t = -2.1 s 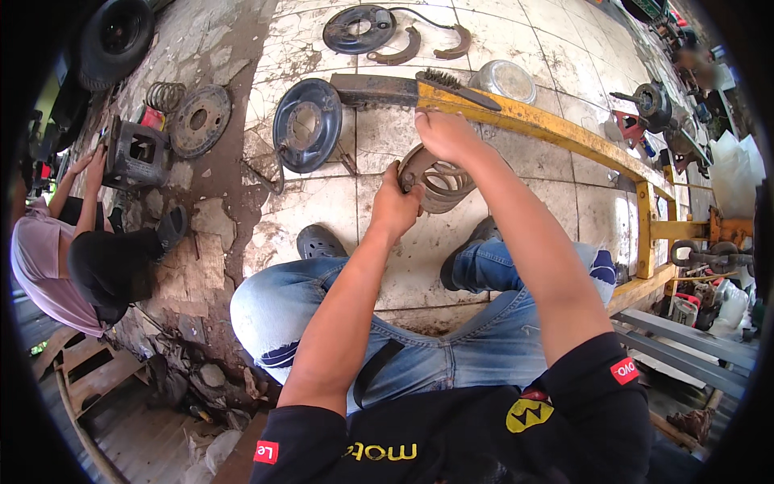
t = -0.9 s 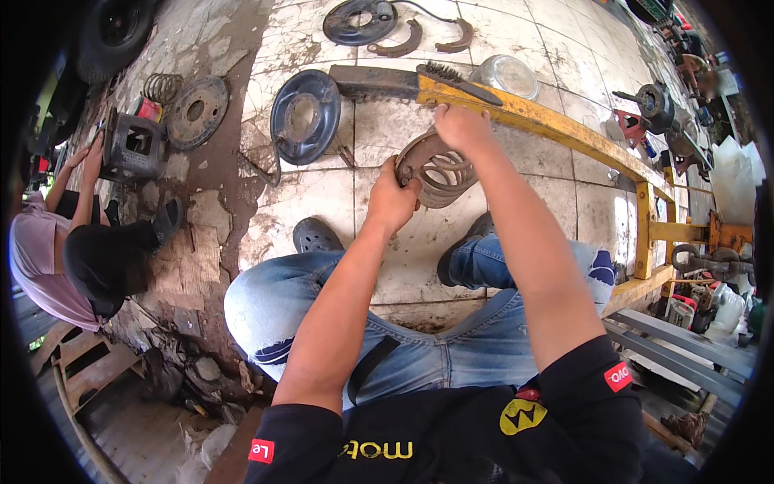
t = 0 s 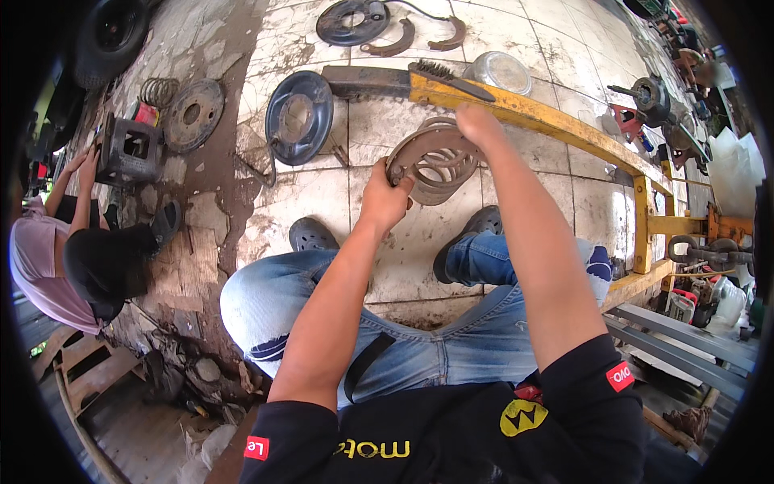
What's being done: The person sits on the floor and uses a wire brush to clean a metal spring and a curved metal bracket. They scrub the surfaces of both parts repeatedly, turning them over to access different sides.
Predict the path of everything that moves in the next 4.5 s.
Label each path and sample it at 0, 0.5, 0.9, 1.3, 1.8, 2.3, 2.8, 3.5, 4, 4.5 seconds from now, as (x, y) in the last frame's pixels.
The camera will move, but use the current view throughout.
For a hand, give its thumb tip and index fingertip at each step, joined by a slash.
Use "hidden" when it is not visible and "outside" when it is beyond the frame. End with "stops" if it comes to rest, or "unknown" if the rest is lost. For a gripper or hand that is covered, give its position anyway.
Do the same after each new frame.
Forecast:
curved rusty metal bracket (brake shoe): (431, 138) (429, 140) (419, 145) (414, 150) (412, 150) (466, 138) (468, 141) (414, 148) (405, 156) (403, 154)
right hand: (462, 105)/(463, 120) (448, 104)/(449, 110) (423, 104)/(425, 105) (417, 103)/(419, 114) (416, 103)/(420, 95) (422, 162)/(407, 129) (417, 149)/(404, 123) (437, 141)/(414, 109) (428, 151)/(410, 120) (435, 150)/(411, 119)

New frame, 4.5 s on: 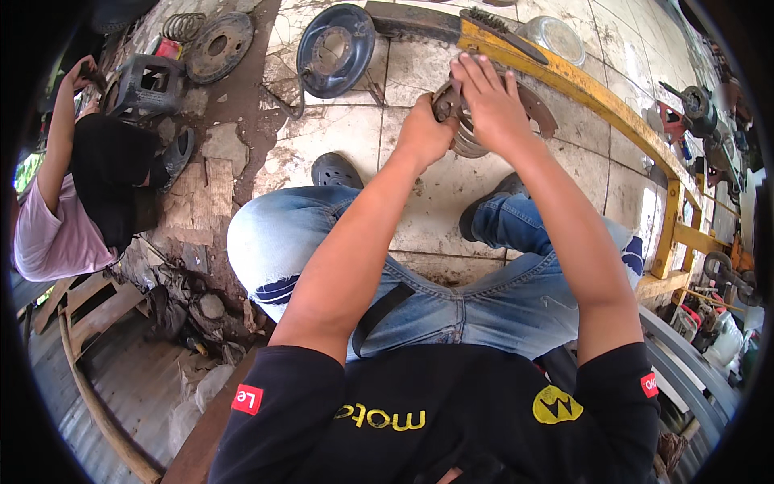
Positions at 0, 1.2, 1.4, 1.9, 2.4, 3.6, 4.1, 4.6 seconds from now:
curved rusty metal bracket (brake shoe): (449, 97) (457, 92) (453, 98) (464, 93) (468, 91) (479, 86) (489, 86) (491, 86)
piece of sandpaper: hidden (462, 60) (457, 79) (471, 65) (480, 62) (512, 79) (543, 89) (546, 92)
right hand: (484, 98)/(463, 61) (484, 82)/(470, 47) (483, 98)/(462, 58) (492, 87)/(476, 49) (497, 84)/(486, 47) (522, 107)/(522, 61) (538, 111)/(549, 81) (543, 108)/(554, 79)

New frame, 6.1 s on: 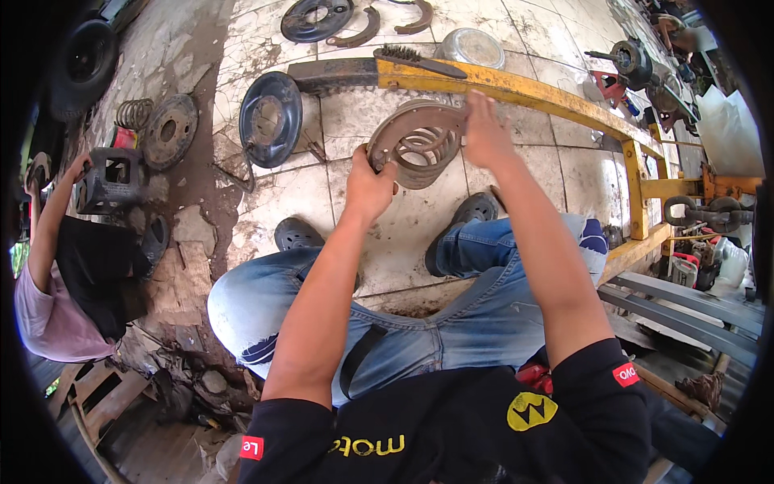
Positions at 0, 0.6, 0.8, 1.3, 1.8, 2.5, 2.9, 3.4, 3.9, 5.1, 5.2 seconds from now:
curved rusty metal bracket (brake shoe): (414, 117) (415, 116) (422, 120) (364, 73) (353, 165) (347, 126) (407, 76) (411, 126) stops
piece of sandpaper: (466, 109) (449, 106) (493, 90) (532, 82) (529, 87) (514, 83) (499, 89) (429, 135) (418, 131) (431, 126) (429, 126)
left hand: (394, 165)/(375, 150) (398, 165)/(379, 152) (401, 158)/(388, 160) (357, 121)/(343, 126) (353, 188)/(336, 186) (346, 163)/(331, 160) (370, 128)/(373, 136) (389, 161)/(401, 172) (374, 159)/(402, 167) stops
right hand: (469, 138)/(468, 96) (466, 133)/(458, 86) (503, 122)/(500, 74) (543, 119)/(539, 59) (547, 126)/(538, 59) (533, 123)/(511, 65) (512, 127)/(489, 80) (447, 159)/(430, 129) (436, 165)/(421, 141) (426, 159)/(417, 136) (427, 160)/(415, 135)

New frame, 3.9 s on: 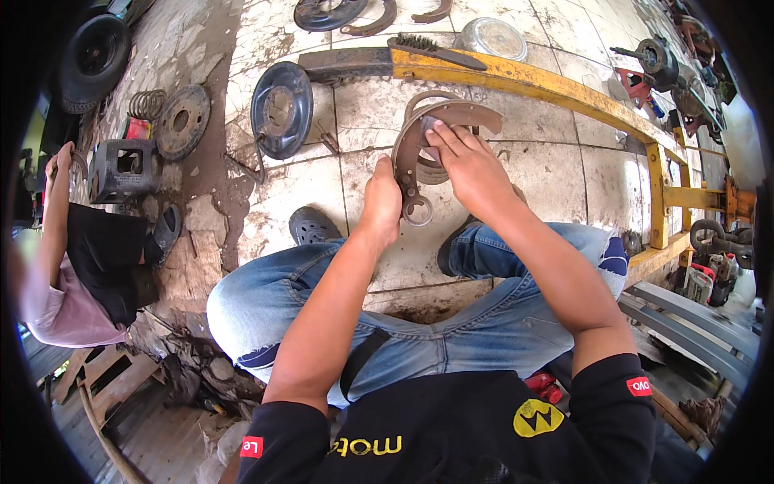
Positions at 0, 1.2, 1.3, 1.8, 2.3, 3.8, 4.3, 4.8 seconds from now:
piece of sandpaper: (431, 126) (444, 121) (443, 121) (436, 125) (436, 124) (442, 122) (438, 128) (474, 116)
right hand: (449, 163)/(433, 137) (439, 156)/(430, 131) (439, 157)/(427, 130) (444, 154)/(433, 128) (442, 158)/(427, 131) (446, 155)/(431, 129) (446, 156)/(431, 130) (484, 141)/(473, 109)

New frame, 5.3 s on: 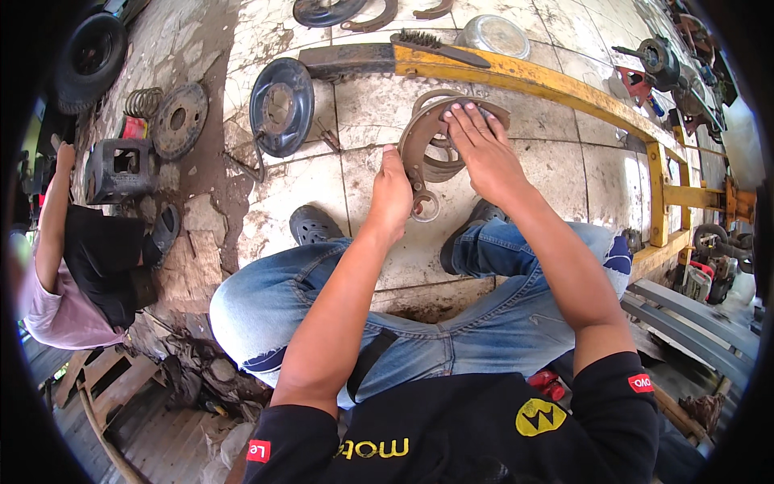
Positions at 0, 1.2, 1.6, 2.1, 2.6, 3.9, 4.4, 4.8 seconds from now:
piece of sandpaper: (451, 117) (454, 111) (433, 121) (442, 115) (446, 115) (468, 91) (491, 92) (473, 97)
right hand: (470, 150)/(449, 118) (451, 153)/(440, 120) (452, 157)/(434, 125) (458, 152)/(444, 121) (463, 153)/(446, 120) (491, 126)/(471, 85) (503, 128)/(489, 86) (497, 125)/(485, 88)

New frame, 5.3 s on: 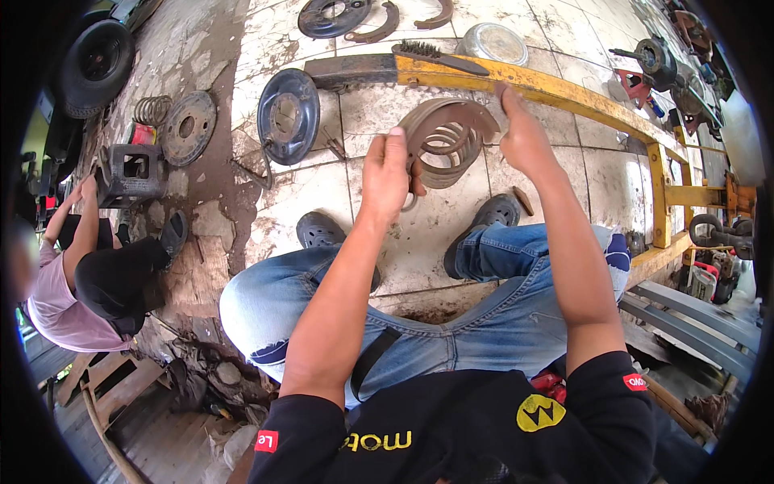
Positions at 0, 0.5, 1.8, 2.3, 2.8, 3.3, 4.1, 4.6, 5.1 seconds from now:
curved rusty metal bracket (brake shoe): (438, 115) (456, 168) (440, 161) (442, 157) (483, 137) (453, 164) (416, 119) (417, 123) (436, 127)
piece of sandpaper: (501, 93) (459, 117) (461, 109) (469, 99) (427, 128) (463, 112) (450, 113) (455, 113) (482, 114)
left hand: (396, 130)/(416, 148) (454, 197)/(433, 169) (387, 157)/(368, 155) (372, 143)/(377, 142) (416, 145)/(412, 145) (402, 136)/(399, 136) (351, 120)/(347, 119) (349, 125)/(345, 125) (363, 123)/(360, 123)
right hand: (506, 128)/(501, 83) (507, 145)/(462, 120) (462, 141)/(458, 103) (467, 137)/(470, 92) (441, 167)/(424, 138) (466, 146)/(451, 121) (476, 149)/(453, 114) (470, 149)/(457, 114) (487, 144)/(487, 101)

